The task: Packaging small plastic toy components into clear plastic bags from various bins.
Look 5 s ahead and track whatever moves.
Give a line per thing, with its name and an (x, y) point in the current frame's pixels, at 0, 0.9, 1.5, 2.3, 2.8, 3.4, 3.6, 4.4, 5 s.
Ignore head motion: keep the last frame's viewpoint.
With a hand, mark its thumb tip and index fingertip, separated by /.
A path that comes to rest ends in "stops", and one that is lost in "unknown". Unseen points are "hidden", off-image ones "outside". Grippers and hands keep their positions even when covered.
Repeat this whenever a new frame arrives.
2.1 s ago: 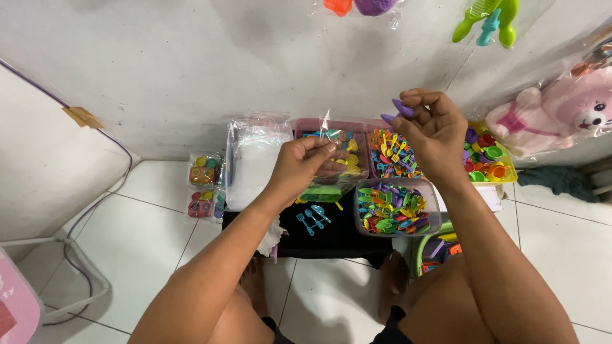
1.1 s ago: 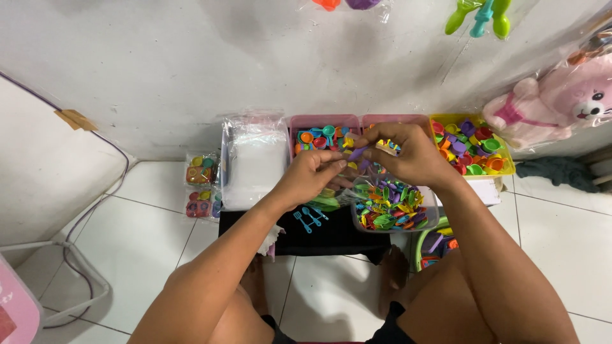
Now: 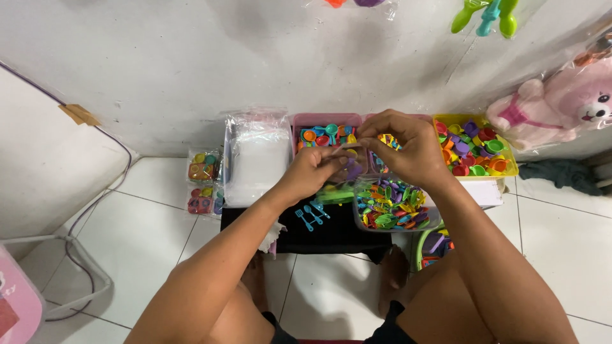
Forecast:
clear plastic bag with green toy tray: (340, 172) (323, 150) (334, 128) (353, 116) (356, 112) (358, 110) stops
small purple toy pieces: (352, 166) (323, 135) (335, 146) (344, 142) (338, 149) (339, 151) (339, 150) (345, 156) (345, 156)
left hand: (347, 163)/(352, 154) (313, 122)/(321, 110) (326, 158)/(325, 131) (331, 166)/(335, 146) (329, 166)/(334, 147) (329, 169)/(337, 140) (328, 169)/(337, 141) (332, 170)/(338, 148) (331, 169)/(336, 147)
right hand: (362, 145)/(364, 138) (327, 176)/(322, 175) (338, 167)/(335, 162) (358, 140)/(350, 140) (348, 151)/(351, 151) (352, 151)/(353, 148) (347, 148)/(347, 141) (349, 141)/(348, 141) (347, 145)/(345, 146)

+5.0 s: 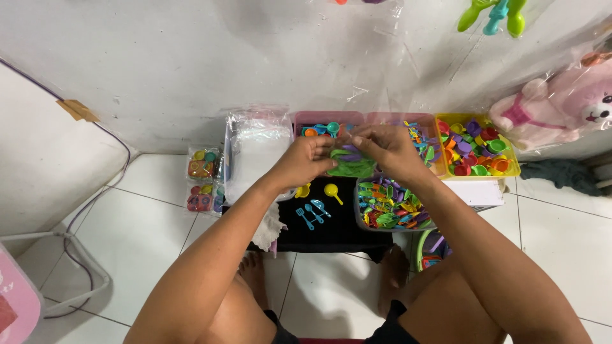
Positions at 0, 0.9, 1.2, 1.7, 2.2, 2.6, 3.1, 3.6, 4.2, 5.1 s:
clear plastic bag with green toy tray: (365, 105) (362, 103) (357, 98) (365, 102) (369, 103) (361, 100) (361, 93) (361, 99) (363, 104) (345, 92)
small purple toy pieces: (349, 153) (350, 148) (348, 148) (352, 151) (349, 148) (344, 147) (348, 139) (344, 145) (347, 150) (342, 130)
left hand: (335, 165)/(340, 143) (335, 156)/(337, 140) (333, 151)/(336, 138) (336, 150)/(338, 136) (334, 148)/(339, 136) (336, 144)/(338, 134) (335, 138)/(338, 126) (332, 142)/(335, 131) (336, 148)/(342, 134) (328, 129)/(332, 119)
right hand: (352, 141)/(350, 143) (360, 142)/(360, 134) (358, 142)/(365, 141) (351, 137)/(362, 137) (348, 142)/(358, 141) (344, 150)/(353, 125) (361, 152)/(359, 118) (356, 144)/(361, 138) (356, 152)/(360, 144) (364, 130)/(379, 113)

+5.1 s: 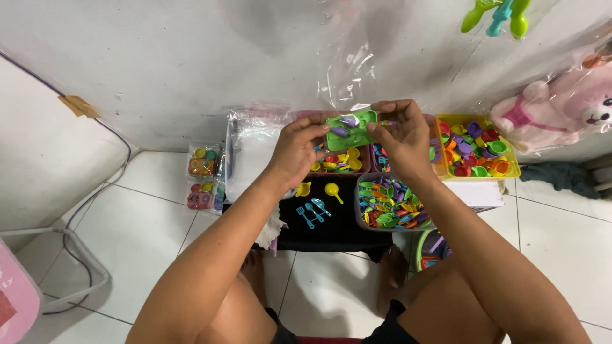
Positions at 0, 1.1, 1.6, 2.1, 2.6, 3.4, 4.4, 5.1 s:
clear plastic bag with green toy tray: (348, 88) (355, 99) (356, 99) (352, 99) (352, 109) (348, 122) (343, 126) (342, 122)
small purple toy pieces: (344, 126) (354, 130) (352, 131) (348, 129) (344, 141) hidden (345, 139) (340, 142)
left hand: (330, 125)/(334, 114) (343, 137)/(345, 119) (338, 136)/(340, 118) (334, 131)/(337, 118) (335, 131)/(342, 124) (351, 136)/(343, 130) (348, 153)/(341, 134) (348, 151)/(341, 128)
right hand: (366, 126)/(382, 109) (354, 143)/(381, 99) (355, 138)/(384, 92) (366, 130)/(377, 96) (354, 141)/(350, 133) (361, 131)/(367, 128) (356, 144)/(361, 124) (349, 147)/(358, 127)

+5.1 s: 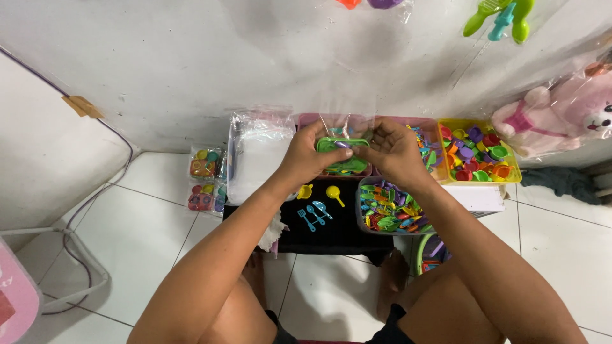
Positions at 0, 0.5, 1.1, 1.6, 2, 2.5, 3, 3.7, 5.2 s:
clear plastic bag with green toy tray: (344, 126) (345, 128) (329, 121) (305, 115) (295, 109) (296, 106) (332, 136) (331, 158) (342, 174)
small purple toy pieces: (342, 146) (341, 158) (329, 165) (303, 168) (298, 166) (293, 162) (312, 182) hidden hidden
blue toy utensils: (315, 215) (315, 215) (315, 215) (315, 215) (314, 211) (312, 205) (365, 146) (409, 102) (396, 130)
left hand: (350, 156)/(343, 132) (346, 147)/(345, 139) (317, 118)/(327, 120) (297, 122)/(307, 111) (292, 114)/(299, 108) (293, 117)/(301, 111) (320, 144)/(332, 138) (327, 132)/(341, 131) (346, 155)/(355, 156)
right hand: (352, 152)/(360, 132) (353, 150)/(360, 132) (348, 171)/(350, 152) (338, 198)/(336, 188) (325, 239)/(309, 217) (318, 202)/(313, 198) (382, 119)/(367, 126) (409, 112)/(417, 92) (392, 137)/(390, 127)

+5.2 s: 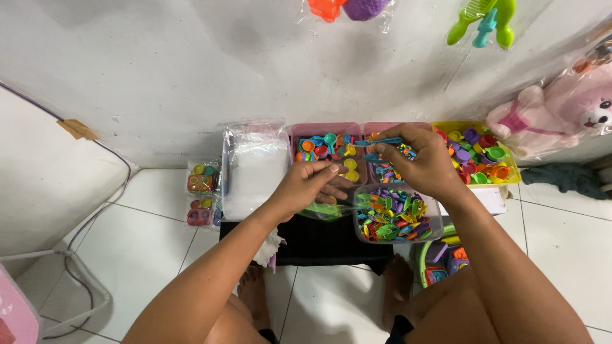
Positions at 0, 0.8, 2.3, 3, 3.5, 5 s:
blue toy utensils: (377, 146) (373, 147) (378, 147) (372, 157) (371, 163) (350, 161)
right hand: (380, 148)/(377, 139) (379, 148)/(373, 142) (380, 147)/(374, 143) (382, 150)/(375, 148) (378, 154)/(373, 148) (366, 159)/(363, 157)

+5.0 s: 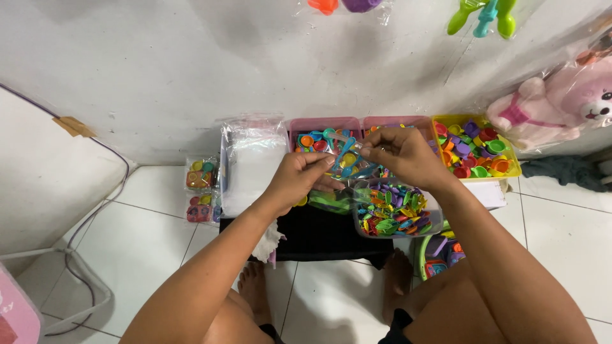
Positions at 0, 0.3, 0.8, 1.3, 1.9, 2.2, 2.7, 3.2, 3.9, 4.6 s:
clear plastic bag with green toy tray: (337, 182) (337, 183) (338, 181) (342, 185) (340, 187) (337, 184) (331, 175) (334, 159) (360, 166) (369, 170)
small purple toy pieces: hidden hidden hidden hidden hidden hidden hidden hidden (344, 202) (356, 213)
blue toy utensils: (349, 156) (350, 158) (358, 142) (358, 147) (355, 158) (347, 165) (336, 168) (340, 147) (360, 166) (372, 182)
left hand: (331, 161)/(338, 157) (331, 161)/(338, 159) (335, 161)/(342, 159) (334, 162)/(341, 158) (334, 161)/(341, 153) (334, 158)/(339, 150) (331, 150)/(339, 141) (335, 146)/(327, 115) (343, 189)/(346, 176) (350, 193)/(355, 185)
right hand: (366, 155)/(363, 152) (365, 155)/(361, 153) (378, 131)/(376, 133) (374, 135)/(374, 142) (369, 146)/(368, 150) (362, 156)/(361, 156) (359, 154)/(351, 147) (355, 150)/(357, 149) (368, 150)/(365, 143) (383, 133)/(380, 133)

